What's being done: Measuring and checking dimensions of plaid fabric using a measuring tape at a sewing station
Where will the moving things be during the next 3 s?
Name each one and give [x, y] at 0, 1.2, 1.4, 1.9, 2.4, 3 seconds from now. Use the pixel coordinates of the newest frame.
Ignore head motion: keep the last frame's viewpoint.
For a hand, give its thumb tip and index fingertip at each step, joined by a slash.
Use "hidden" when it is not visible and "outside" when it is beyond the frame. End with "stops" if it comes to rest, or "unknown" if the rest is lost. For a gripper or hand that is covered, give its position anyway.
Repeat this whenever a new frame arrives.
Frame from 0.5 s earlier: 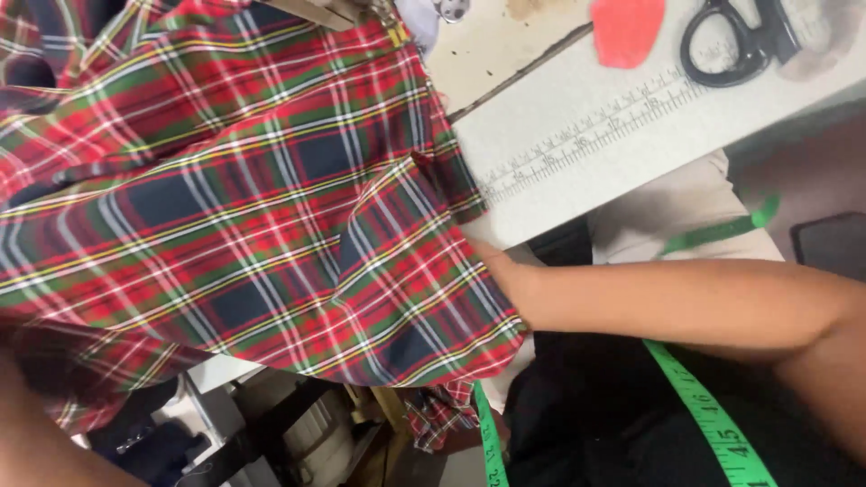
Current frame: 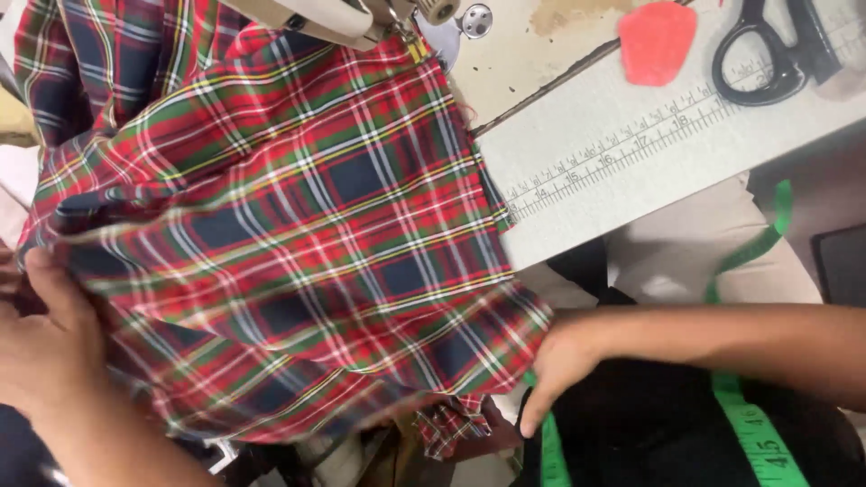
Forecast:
red plaid fabric: [277, 223] [290, 218] [239, 208] stops
green measuring tape: [737, 406] [811, 363] [831, 353] [708, 378] [456, 271] [399, 179]
left hand: [36, 254]/[21, 269] [488, 225]/[444, 135] [408, 237]/[372, 185] [326, 356]/[431, 224] [398, 224]/[403, 215] [256, 162]/[286, 141]
right hand: [527, 434]/[475, 374] [743, 182]/[754, 191] [776, 246]/[768, 242] [432, 443]/[427, 446] [529, 277]/[435, 203] [472, 257]/[466, 267]

